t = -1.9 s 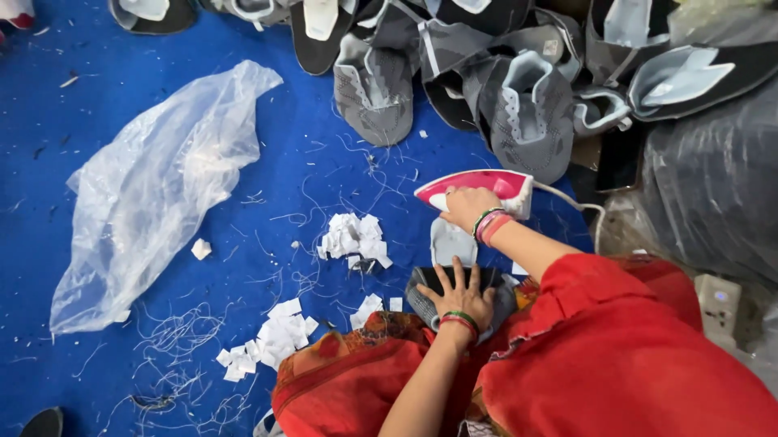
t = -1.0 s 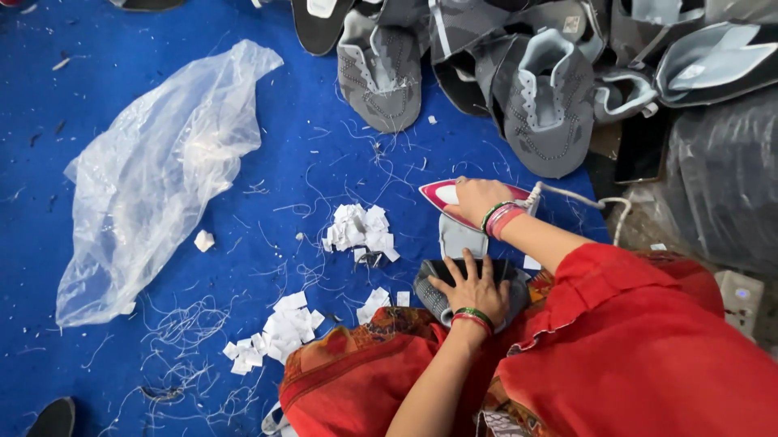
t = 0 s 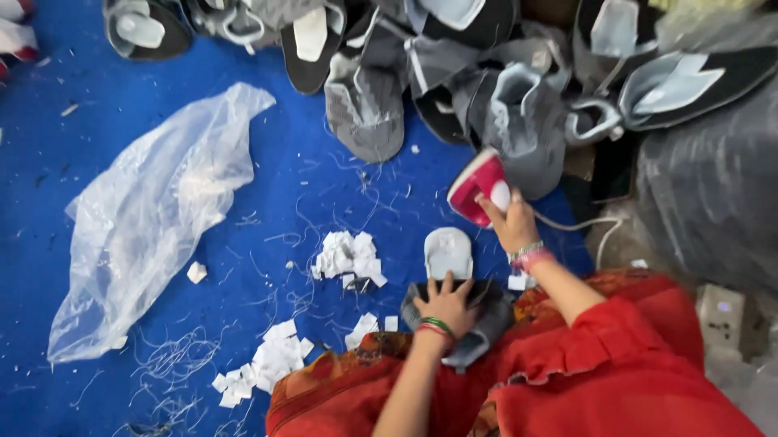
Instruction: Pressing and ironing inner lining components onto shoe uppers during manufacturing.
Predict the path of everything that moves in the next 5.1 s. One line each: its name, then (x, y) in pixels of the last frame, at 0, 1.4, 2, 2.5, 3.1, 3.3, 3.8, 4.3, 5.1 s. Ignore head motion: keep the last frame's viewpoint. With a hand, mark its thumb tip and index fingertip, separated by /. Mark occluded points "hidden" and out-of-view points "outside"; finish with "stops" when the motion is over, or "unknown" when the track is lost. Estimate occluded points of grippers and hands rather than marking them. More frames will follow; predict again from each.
grey shoe upper with pale lining: hidden outside (364, 305) (422, 259) (441, 288) (443, 290) (432, 296) (446, 294) (447, 293)
small white label: hidden hidden hidden hidden hidden hidden (371, 236) (428, 231) (429, 227)
left hand: (476, 305)/(472, 276) outside (296, 205)/(291, 197) (415, 272)/(402, 258) (375, 251)/(371, 242) (350, 253)/(345, 244) (371, 238)/(367, 237) (423, 231)/(420, 232) (427, 261)/(423, 233)
right hand: (481, 197)/(500, 189) (483, 276)/(493, 248) (424, 292)/(396, 276) (457, 225)/(429, 229) (455, 320)/(436, 292) (450, 311)/(428, 290) (436, 299)/(425, 276) (447, 291)/(439, 240) (448, 276)/(443, 235)

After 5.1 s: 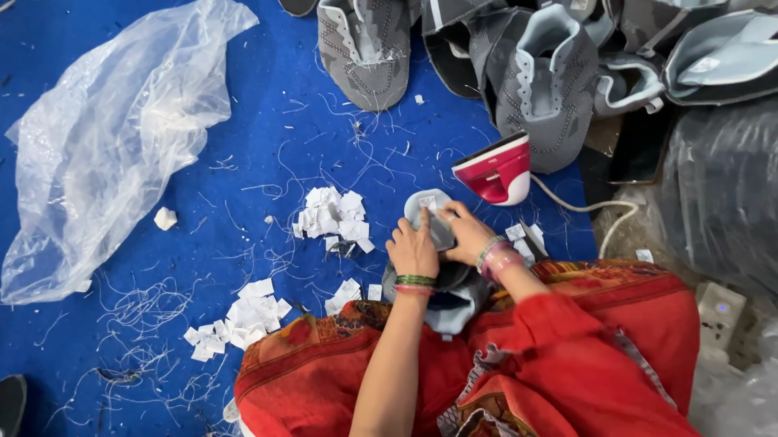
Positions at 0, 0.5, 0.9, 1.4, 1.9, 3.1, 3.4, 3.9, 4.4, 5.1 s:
pink and white electric iron: (495, 170) (468, 159) (468, 195) (451, 198) (465, 205) (454, 192) (440, 148) (501, 171) (511, 174) (488, 162)
grey shoe upper with pale lining: (442, 273) (442, 272) (440, 278) (436, 278) (439, 274) (441, 274) (440, 265) (429, 298) hidden hidden
left hand: (424, 238)/(422, 207) (423, 237)/(422, 209) (428, 240)/(425, 214) (479, 283)/(459, 249) (479, 282)/(460, 249) (486, 283)/(463, 251) (481, 283)/(465, 250) (442, 239)/(425, 224) (596, 354)/(555, 272) outside
right hand: (445, 255)/(443, 211) (473, 177)/(489, 160) (429, 215)/(449, 192) (414, 213)/(434, 191) (432, 217)/(450, 195) (424, 203)/(442, 173) (432, 165)/(463, 142) (495, 188)/(524, 179) (503, 189)/(527, 179) (524, 193)/(526, 198)

